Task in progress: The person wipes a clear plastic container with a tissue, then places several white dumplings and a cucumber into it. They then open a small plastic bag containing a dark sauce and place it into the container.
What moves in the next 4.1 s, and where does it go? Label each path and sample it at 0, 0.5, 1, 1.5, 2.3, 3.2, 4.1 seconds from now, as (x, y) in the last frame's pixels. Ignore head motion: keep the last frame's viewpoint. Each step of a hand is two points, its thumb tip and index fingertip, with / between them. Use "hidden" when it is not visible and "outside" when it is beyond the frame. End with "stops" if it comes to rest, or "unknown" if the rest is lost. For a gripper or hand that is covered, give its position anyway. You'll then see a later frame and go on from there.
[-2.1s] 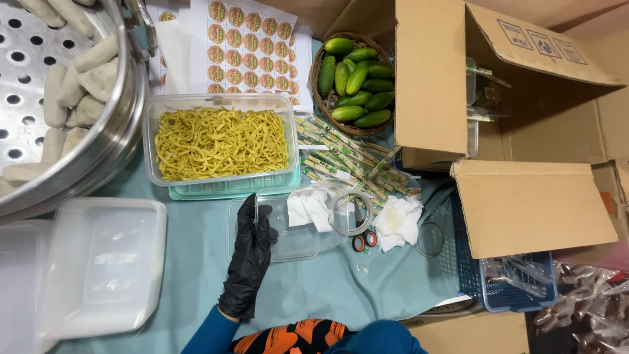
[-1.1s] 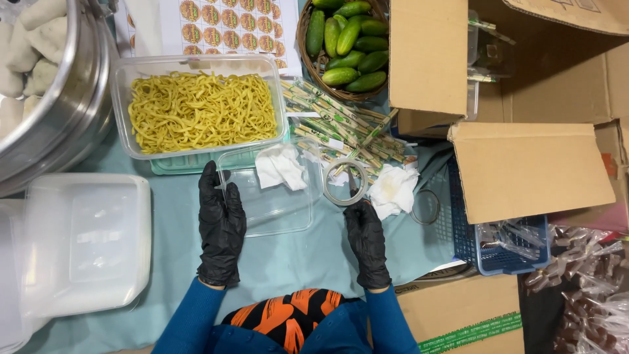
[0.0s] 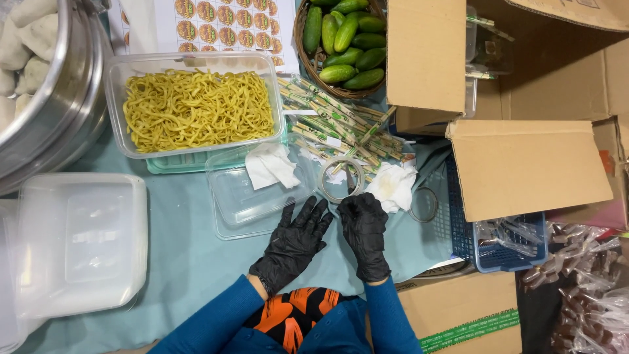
right hand: (338, 212)/(351, 199) (338, 212)/(346, 199) (340, 214)/(344, 206) (337, 213)/(352, 202) (339, 209)/(344, 205) (329, 210)/(345, 203) (328, 209)/(333, 202)

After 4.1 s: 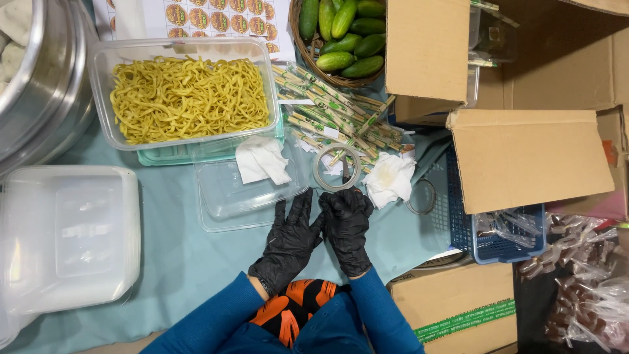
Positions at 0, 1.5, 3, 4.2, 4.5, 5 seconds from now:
left hand: (328, 239)/(323, 203) (311, 237)/(319, 208) (321, 227)/(310, 197) (325, 231)/(318, 203) (323, 231)/(318, 205) (329, 235)/(319, 203)
right hand: (324, 202)/(329, 195) (329, 203)/(341, 195) (323, 200)/(330, 193) (321, 201)/(341, 189) (317, 206)/(336, 195) (315, 209)/(331, 198)

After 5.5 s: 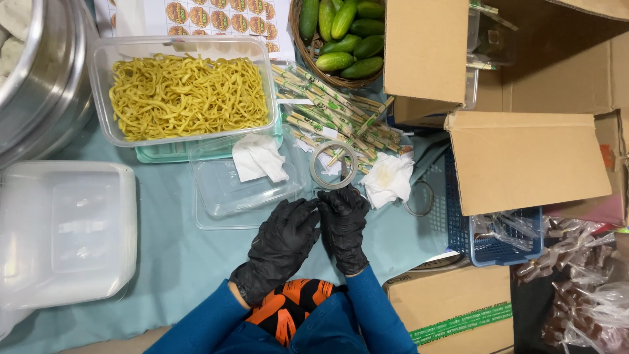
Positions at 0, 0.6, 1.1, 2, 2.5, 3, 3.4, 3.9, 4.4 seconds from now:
clear plastic container: (247, 176) (247, 176) (254, 182) (275, 196) (263, 192) (267, 190) (282, 189) (285, 189) (279, 193)
white wiping tissue: (258, 158) (258, 158) (266, 164) (250, 175) (229, 223) (280, 205) (252, 226) (283, 203) (290, 191)
left hand: (325, 233)/(317, 206) (209, 171)/(192, 176) (220, 182)/(203, 171) (241, 190)/(230, 171) (202, 187)/(226, 166) (209, 177)/(221, 158) (241, 184)/(256, 167) (235, 186)/(246, 163) (229, 175)/(237, 157)
right hand: (314, 201)/(326, 191) (337, 193)/(352, 183) (303, 178)/(316, 159) (261, 205)/(272, 176) (229, 253)/(230, 220) (273, 228)/(269, 202) (255, 252)/(253, 225) (271, 228)/(286, 192) (289, 217)/(282, 195)

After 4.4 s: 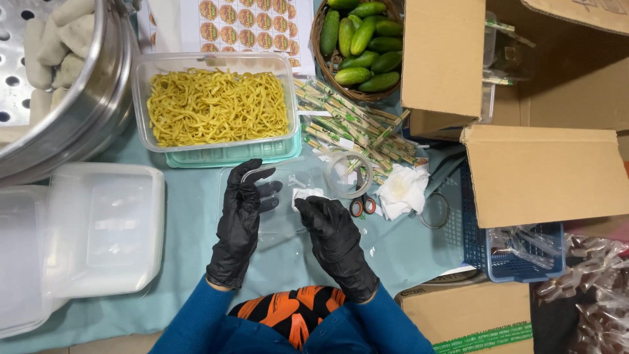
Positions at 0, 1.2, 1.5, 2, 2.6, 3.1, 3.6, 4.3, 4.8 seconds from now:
clear plastic container: (297, 199) (311, 191) (309, 193) (313, 194) (313, 194) (302, 193) (306, 198) (319, 197) (318, 193)
white wiping tissue: (307, 198) (295, 175) (317, 170) (297, 177) (297, 177) (334, 179) (284, 225) (299, 180) (334, 172)
left hand: (253, 179)/(259, 163) (282, 183)/(277, 164) (267, 177)/(273, 161) (284, 179)/(272, 161) (283, 184)/(278, 166) (260, 184)/(267, 166) (261, 188)/(272, 167) (287, 184)/(279, 167) (272, 179)/(279, 165)
right hand: (306, 223)/(300, 201) (296, 193)/(305, 172) (300, 207)/(315, 174) (277, 214)/(281, 190) (276, 217)/(277, 191) (318, 207)/(322, 178) (289, 241)/(279, 228) (285, 204)/(293, 182) (297, 198)/(306, 174)

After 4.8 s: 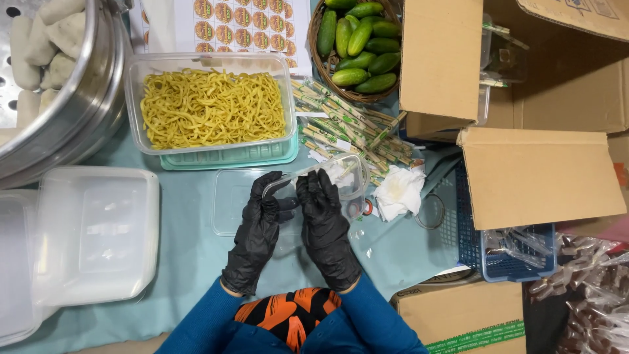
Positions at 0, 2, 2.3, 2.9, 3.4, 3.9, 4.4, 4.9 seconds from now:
clear plastic container: (316, 197) (314, 220) (317, 229) (313, 216) (279, 195) (299, 186) (310, 189) (305, 185)
white wiping tissue: (332, 175) (314, 186) (295, 187) (285, 219) (369, 182) (305, 190) (297, 195) (296, 191)
left hand: (271, 182)/(277, 168) (264, 179)/(272, 161) (266, 189)/(264, 158) (246, 191)/(265, 167) (223, 186)/(226, 162) (249, 179)/(253, 159) (281, 186)/(271, 169) (276, 183)/(257, 161)
right hand: (295, 201)/(304, 177) (339, 185)/(327, 172) (288, 180)/(287, 165) (296, 232)/(294, 204) (363, 208)/(373, 188) (310, 209)/(314, 197) (268, 219)/(275, 200) (256, 226)/(277, 201)

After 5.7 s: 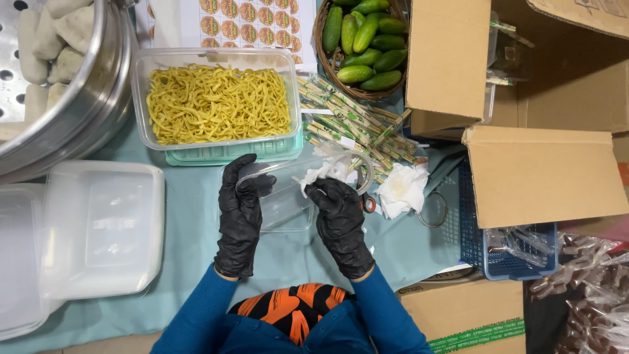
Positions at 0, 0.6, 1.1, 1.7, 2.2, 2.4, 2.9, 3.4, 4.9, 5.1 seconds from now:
clear plastic container: (295, 187) (310, 188) (306, 190) (284, 184) (279, 175) (258, 166) (269, 183) (338, 189) (306, 197) (276, 203)
white wiping tissue: (325, 172) (296, 177) (333, 162) (324, 168) (262, 230) (285, 226) (294, 198) stops
left hand: (244, 174)/(251, 156) (271, 179)/(263, 159) (269, 183)/(268, 168) (239, 178)/(247, 162) (227, 175)/(230, 152) (195, 163)/(200, 141) (198, 159)/(214, 145) (244, 185)/(241, 158) (224, 182)/(228, 167) (219, 187)/(216, 168)
right hand: (314, 201)/(304, 185) (267, 211)/(284, 185) (290, 196)/(305, 174) (301, 203)/(313, 183) (272, 244)/(266, 232) (297, 232)/(292, 214) (334, 181)/(331, 170) (389, 165)/(359, 157) (374, 177)/(373, 167) (326, 185)/(332, 166)

